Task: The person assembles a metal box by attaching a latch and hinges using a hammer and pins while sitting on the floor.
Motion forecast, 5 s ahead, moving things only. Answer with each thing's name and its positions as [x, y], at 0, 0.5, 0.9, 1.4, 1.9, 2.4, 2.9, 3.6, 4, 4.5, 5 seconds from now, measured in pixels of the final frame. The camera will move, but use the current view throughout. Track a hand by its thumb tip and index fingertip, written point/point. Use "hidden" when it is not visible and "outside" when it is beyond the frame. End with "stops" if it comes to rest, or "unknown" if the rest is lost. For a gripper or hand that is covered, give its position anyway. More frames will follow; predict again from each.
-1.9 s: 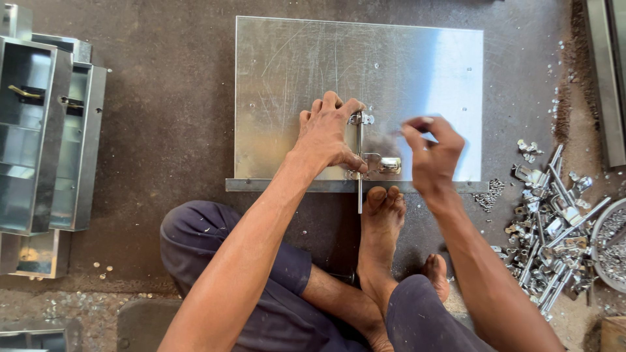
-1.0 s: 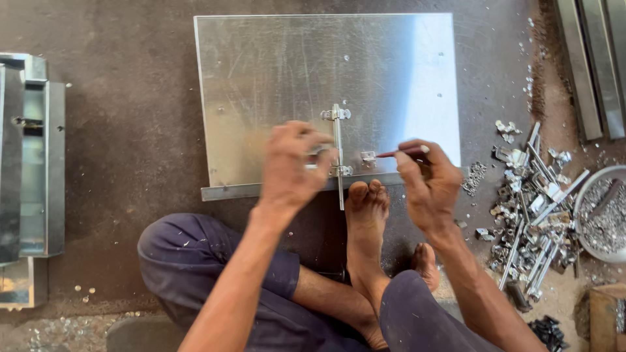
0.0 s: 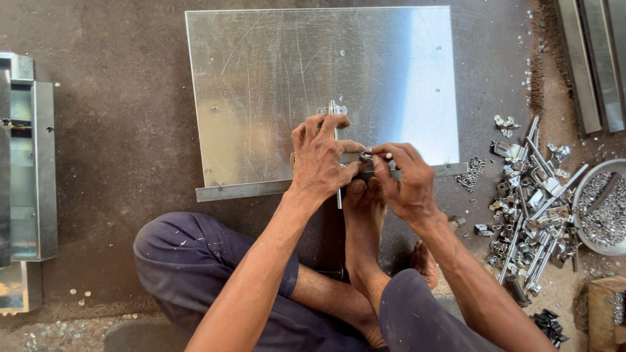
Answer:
rectangular sheet-metal box lid: [324, 96] [324, 96] [324, 96] [340, 116] [341, 135] [343, 115] [348, 113] stops
sliding latch bolt with hasp: [336, 156] [338, 158] [290, 223] [305, 276] stops
dark red pencil: [379, 155] [401, 194] [392, 195] [419, 202] [419, 202] [419, 202] [419, 202] [419, 202] hidden hidden hidden
small metal latch keeper: [365, 157] [367, 158] [399, 197] [426, 203] [426, 203] [426, 203] [426, 203] hidden hidden hidden hidden
small metal bolt bracket: [335, 110] [347, 113] hidden hidden hidden hidden hidden hidden hidden hidden hidden
wooden-handled hammer: [454, 225] [454, 225] [454, 225] [454, 225] [454, 225] [454, 225] [462, 275] [475, 246] [473, 249] [455, 225] [449, 220]
round-headed steel punch: hidden hidden hidden hidden hidden hidden [296, 218] [342, 166] [345, 166] [359, 163] [359, 160]
left hand: [360, 167]/[362, 152] [340, 136]/[336, 95] [292, 241]/[311, 211] [251, 167]/[271, 178] [276, 190]/[288, 193] [279, 195]/[291, 194] [302, 234]/[305, 226] [334, 177]/[344, 161] [336, 173]/[345, 159] [357, 169]/[360, 156] [363, 166]/[367, 156]
right hand: [376, 158]/[376, 150] [401, 200]/[408, 195] [402, 194]/[405, 190] [476, 159]/[470, 161] [465, 178]/[458, 180] [459, 174]/[447, 175] [465, 296]/[482, 291] [481, 298]/[482, 268] [473, 281]/[469, 258] [468, 280]/[469, 253] [463, 269]/[465, 247]

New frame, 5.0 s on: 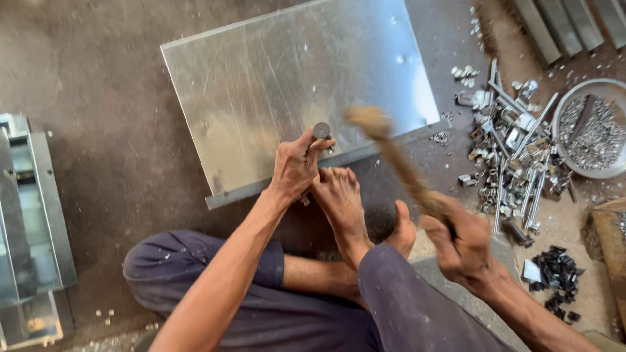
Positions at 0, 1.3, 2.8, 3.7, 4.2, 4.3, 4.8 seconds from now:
wooden-handled hammer: [403, 168] [400, 159] [414, 172] [346, 150] [351, 139] [367, 128] [412, 110]
round-headed steel punch: [321, 135] [343, 110] [373, 131] [160, 149] [278, 96] [292, 102] [287, 91]
left hand: [325, 140]/[326, 129] [343, 118]/[349, 102] [354, 130]/[366, 122] [175, 151]/[174, 149] [287, 105]/[286, 93] [297, 110]/[293, 99] [296, 107]/[292, 101]
right hand: [430, 213]/[430, 193] [426, 211]/[422, 199] [435, 218]/[433, 200] [371, 183]/[375, 177] [374, 174]/[378, 177] [390, 170]/[391, 173] [419, 164]/[411, 160]

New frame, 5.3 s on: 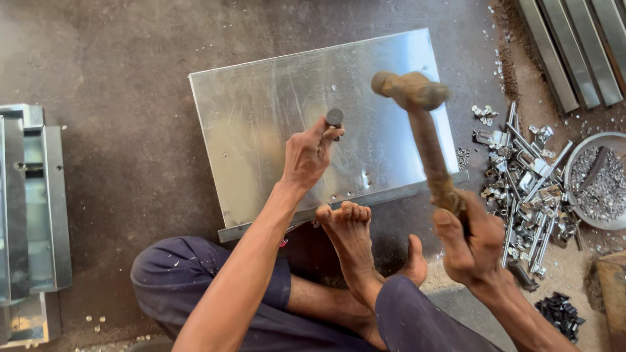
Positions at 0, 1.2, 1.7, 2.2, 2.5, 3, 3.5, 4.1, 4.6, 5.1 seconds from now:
rectangular sheet-metal box lid: [325, 128] [325, 128] [329, 127] [314, 115] stops
sliding latch bolt with hasp: [288, 234] [288, 234] [288, 234] [288, 234] [287, 234] [264, 226] stops
small metal bolt bracket: hidden hidden hidden hidden hidden [178, 239] [341, 201] [336, 206] [344, 179] [341, 169]
wooden-handled hammer: [430, 152] [422, 209] [416, 223] [409, 253] stops
round-headed steel punch: [335, 120] [291, 111] [287, 230] [314, 263] hidden hidden hidden hidden hidden hidden
left hand: [338, 128]/[335, 120] [306, 118]/[312, 117] [298, 228]/[296, 211] [301, 248]/[290, 212] [277, 245]/[275, 227] [179, 241]/[171, 230] [338, 217]/[343, 204] [333, 225]/[333, 209] [333, 185]/[335, 173] [331, 168]/[332, 163]
right hand: [442, 213]/[439, 201] [441, 248]/[440, 233] [424, 206]/[422, 190] [442, 282]/[452, 221] [470, 198]/[471, 190] [466, 186]/[468, 181] [351, 221]/[355, 212] [363, 208]/[359, 200] [357, 181]/[358, 169] [352, 165]/[347, 149]

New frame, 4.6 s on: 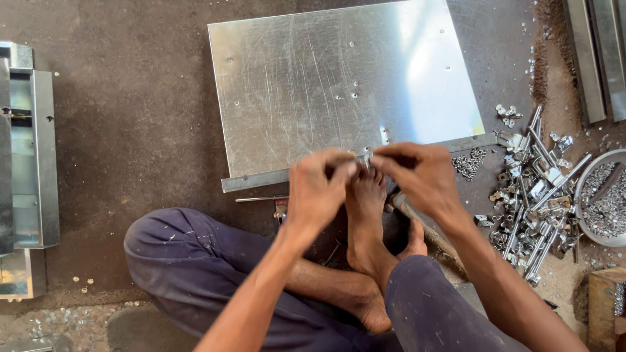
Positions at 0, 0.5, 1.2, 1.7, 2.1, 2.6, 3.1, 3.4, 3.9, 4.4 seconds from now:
rectangular sheet-metal box lid: [342, 86] [342, 86] outside [335, 124] [307, 120] [282, 83] [282, 47] [273, 72] [287, 64] [284, 68]
wooden-handled hammer: [430, 235] [430, 235] [430, 235] [430, 235] [430, 235] [430, 235] [430, 235] [430, 235] [430, 235] [417, 210]
dark steel block: hidden hidden hidden hidden hidden [336, 163] [327, 131] hidden hidden hidden
left hand: [353, 165]/[356, 153] [348, 150]/[348, 145] [395, 195]/[412, 185] [290, 182]/[289, 182] [338, 162]/[346, 172] [289, 121]/[291, 122] [292, 87]/[298, 96] [296, 152]/[301, 152] [304, 151]/[301, 147] [308, 151]/[292, 135]
right hand: [376, 165]/[377, 152] [370, 148]/[366, 131] [452, 84]/[484, 99] [390, 160]/[371, 160] [402, 166]/[353, 165] [327, 188]/[347, 134] [335, 112]/[346, 90] [375, 134]/[378, 132] [391, 154]/[391, 152] [432, 241]/[431, 228]

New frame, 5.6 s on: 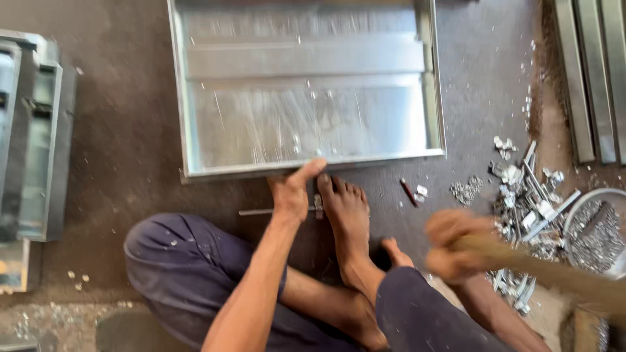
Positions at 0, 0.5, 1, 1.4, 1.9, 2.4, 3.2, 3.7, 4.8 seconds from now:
rectangular sheet-metal box lid: [307, 78] [326, 96] [329, 90] [350, 91] [352, 96] [359, 99] [378, 83] stops
small metal latch keeper: [421, 194] [421, 194] [421, 194] [421, 194] [421, 194] [421, 194] [434, 205] [399, 208] [398, 206]
wooden-handled hammer: [548, 274] [444, 98] [440, 110] [419, 178] [417, 186] [435, 194] [472, 209] stops
left hand: [318, 172]/[306, 158] [317, 157]/[316, 167] [343, 170]/[334, 167] [333, 172]/[318, 156] [332, 173]/[325, 161] [332, 175]/[315, 158] [433, 203]/[436, 200] [400, 209]/[400, 202] [395, 203]/[398, 197]
right hand: [425, 242]/[422, 229] [409, 153]/[433, 154] [416, 164]/[428, 159] [416, 234]/[409, 234] [413, 233]/[417, 225] [409, 249]/[410, 241] [463, 203]/[467, 196] [470, 204]/[472, 196] [417, 207]/[415, 198]

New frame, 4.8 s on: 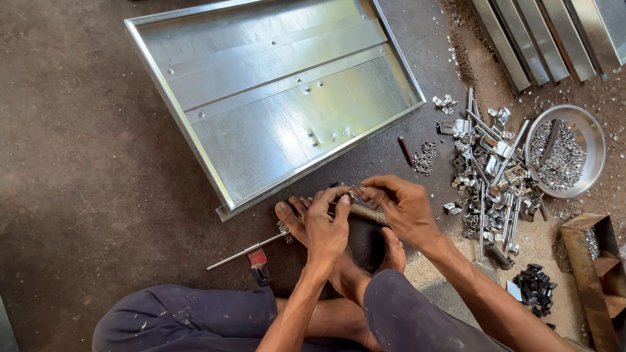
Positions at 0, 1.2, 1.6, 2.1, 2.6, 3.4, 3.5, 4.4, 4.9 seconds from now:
rectangular sheet-metal box lid: [288, 82] [327, 19] outside outside [310, 18] [294, 101] [288, 99] [271, 121] [278, 117]
small metal latch keeper: [355, 195] [326, 102] [269, 21] [263, 11] hidden hidden hidden hidden hidden
small metal bolt bracket: hidden [345, 30] outside outside [321, 38] hidden hidden hidden hidden
wooden-handled hammer: [370, 213] [370, 213] [370, 213] [370, 213] [370, 213] [370, 213] [370, 213] [362, 228] [394, 231]
left hand: [348, 197]/[348, 189] [255, 35]/outside [258, 7]/outside [259, 3]/outside [257, 46]/[258, 10] [267, 154]/[266, 149] [263, 151]/[261, 148] [282, 207]/[279, 195] [284, 207]/[288, 200]
right hand: [370, 193]/[365, 185] [340, 117]/[340, 101] [277, 27]/[279, 18] [267, 14]/[272, 5] [297, 66]/[282, 52] [315, 142]/[315, 145] [308, 142]/[308, 144] [381, 233]/[389, 211] [425, 261]/[422, 249]

